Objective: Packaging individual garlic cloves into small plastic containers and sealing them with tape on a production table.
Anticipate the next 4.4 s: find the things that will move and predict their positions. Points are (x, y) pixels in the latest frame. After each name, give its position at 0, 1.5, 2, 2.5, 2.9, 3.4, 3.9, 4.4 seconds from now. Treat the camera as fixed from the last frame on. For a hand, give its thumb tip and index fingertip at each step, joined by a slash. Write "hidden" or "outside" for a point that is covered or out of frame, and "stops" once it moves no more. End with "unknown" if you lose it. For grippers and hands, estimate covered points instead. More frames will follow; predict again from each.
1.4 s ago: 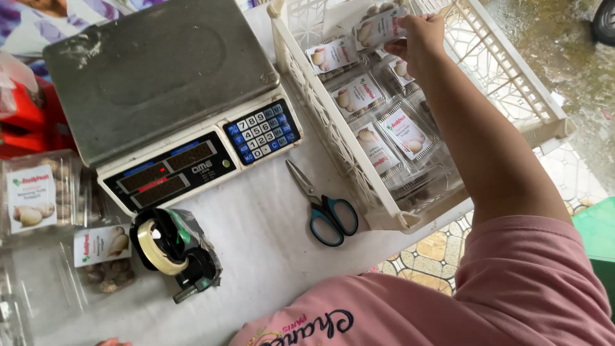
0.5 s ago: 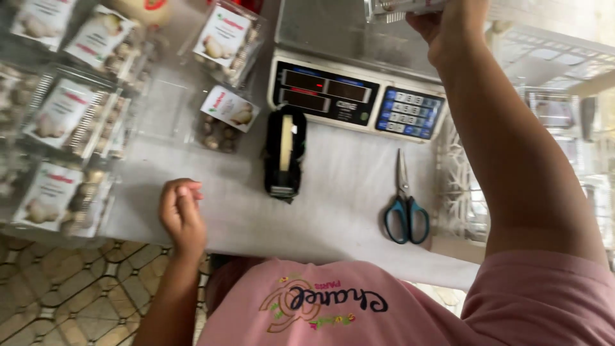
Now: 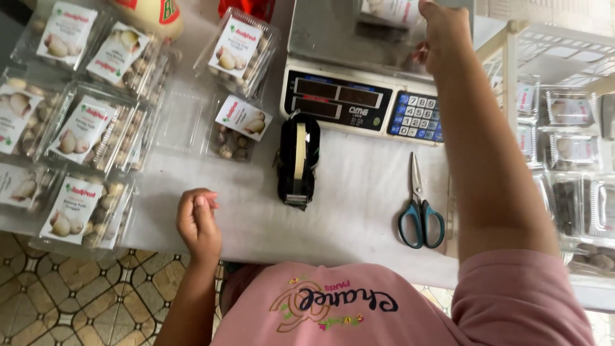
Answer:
clear plastic garlic container with label: (389, 12) (392, 17) (392, 17) (392, 17) (391, 1) (399, 11) (386, 178) (366, 187)
left hand: (200, 198)/(215, 198) (373, 263)/(351, 265) (369, 247)/(382, 194) (372, 261)/(382, 250) (372, 254)/(379, 254) (373, 257)/(379, 260) (370, 274)/(375, 276) (322, 270)/(328, 260)
right hand: (421, 3)/(428, 12) (334, 288)/(332, 228) (364, 257)/(401, 196) (427, 4)/(454, 5) (401, 10)/(422, 20) (414, 13)/(437, 21) (415, 163)/(424, 154) (397, 192)/(405, 180)

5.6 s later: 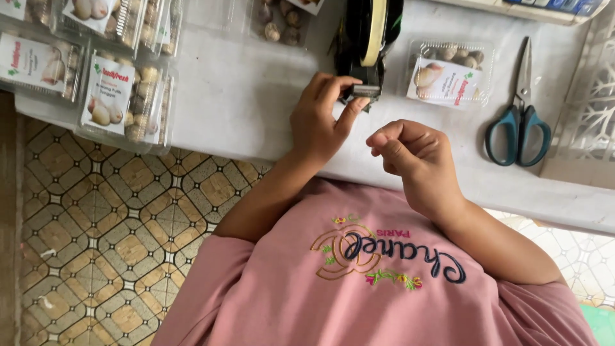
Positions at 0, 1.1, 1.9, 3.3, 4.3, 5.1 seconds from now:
strip of clear tape: (369, 120) (355, 139) (381, 144) (482, 114) (449, 114) (442, 111)
left hand: (365, 97)/(356, 85) (351, 104)/(353, 106) (377, 126)/(378, 120) (458, 103)/(455, 103) (408, 112)/(403, 115) (404, 110)/(397, 113)
right hand: (372, 134)/(371, 150) (360, 167)/(357, 171) (387, 163)/(385, 165) (501, 128)/(510, 121) (484, 120)/(501, 119) (476, 115)/(492, 114)

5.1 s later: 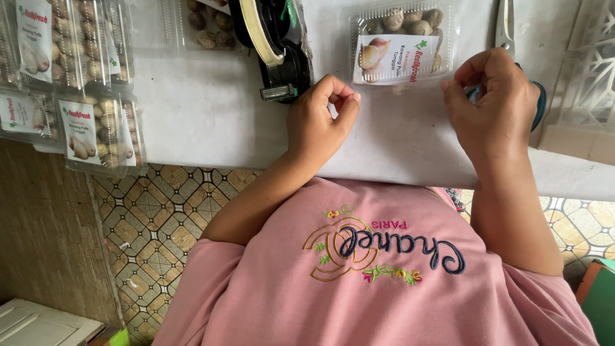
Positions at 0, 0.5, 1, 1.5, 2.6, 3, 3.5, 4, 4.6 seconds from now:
clear plastic garlic container with label: (401, 46) (401, 46) (401, 46) (401, 46) (412, 43) (410, 41) (431, 35) stops
left hand: (352, 99)/(346, 104) (352, 96)/(344, 102) (351, 97)/(343, 101) (373, 110)/(357, 113) (407, 102)/(427, 18) (391, 61)/(431, 28) (390, 62)/(429, 26) (385, 47)/(419, 18) (389, 30)/(416, 10)
right hand: (449, 86)/(465, 83) (450, 85)/(463, 80) (449, 86)/(462, 82) (451, 87)/(464, 82) (468, 77)/(480, 53) (481, 82)/(502, 31) (470, 84)/(494, 42) (475, 45)/(480, 21) (473, 28)/(481, 6)

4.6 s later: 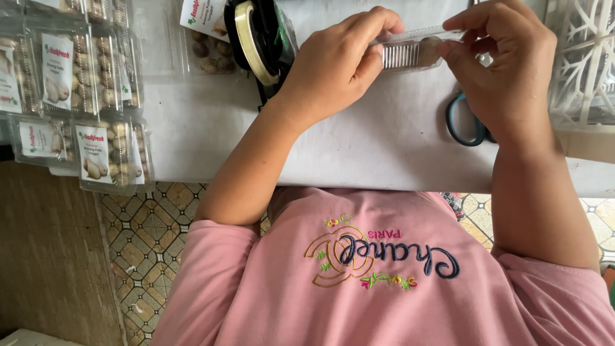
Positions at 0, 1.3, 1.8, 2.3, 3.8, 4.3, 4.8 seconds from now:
clear plastic garlic container with label: (408, 50) (400, 39) (397, 50) (396, 52) (391, 54) (389, 60) (389, 68)
left hand: (369, 50)/(391, 32) (373, 25)/(373, 20) (374, 27)/(374, 26) (366, 29)/(372, 26) (385, 27)/(377, 30) (370, 28)/(370, 32) (371, 39)/(366, 42)
right hand: (445, 44)/(449, 26) (439, 13)/(446, 7) (443, 13)/(438, 20) (443, 11)/(437, 22) (447, 16)/(437, 30) (454, 30)/(436, 36) (437, 11)/(430, 18)

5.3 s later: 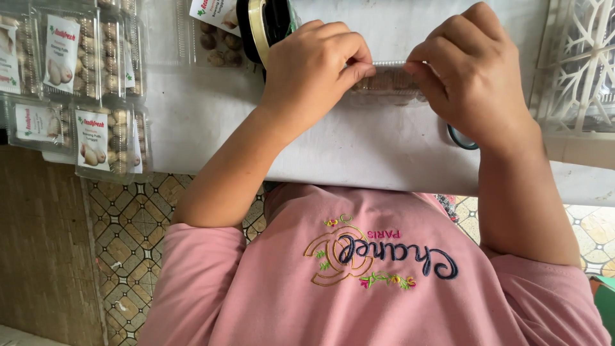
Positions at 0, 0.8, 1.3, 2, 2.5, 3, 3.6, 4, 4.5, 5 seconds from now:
clear plastic garlic container with label: (386, 84) (395, 86) (408, 44) (396, 63) stops
strip of clear tape: hidden hidden hidden hidden hidden hidden hidden hidden (283, 94) (297, 152)
left hand: (372, 64)/(357, 67) (376, 64)/(362, 79) (332, 22)/(345, 46) (379, 174)/(360, 176) (302, 173)/(292, 177) (301, 190)/(298, 190) (308, 205)/(308, 197) (266, 121)/(238, 97) (279, 111)/(269, 101) (285, 112)/(273, 102)
right hand: (409, 49)/(419, 62) (441, 50)/(446, 66) (466, 16)/(457, 33) (325, 190)/(309, 142) (286, 117)/(290, 111) (296, 141)/(302, 145) (312, 136)/(323, 142) (326, 105)/(327, 106) (283, 88)/(288, 95) (309, 181)/(313, 186)

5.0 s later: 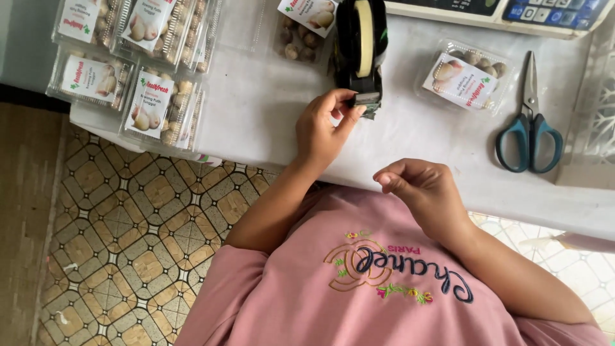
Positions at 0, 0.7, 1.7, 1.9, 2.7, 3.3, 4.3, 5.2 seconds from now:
clear plastic garlic container with label: (468, 78) (468, 78) (468, 78) (468, 78) (468, 78) (468, 78) (468, 78) (434, 116)
strip of clear tape: (371, 144) (369, 140) (506, 108) (511, 102) (512, 97) (504, 97) (497, 99) hidden
left hand: (360, 108)/(351, 97) (370, 113)/(367, 109) (533, 67)/(524, 67) (539, 62)/(530, 59) (531, 60)/(529, 61) (518, 61)/(516, 63) (512, 66)/(510, 67) (459, 60)/(451, 39)
right hand: (379, 173)/(379, 179) (376, 174)/(372, 171) (491, 138)/(499, 114) (498, 135)/(497, 130) (498, 134)/(499, 132) (494, 133)/(494, 130) (487, 136)/(487, 128) (495, 98)/(498, 81)

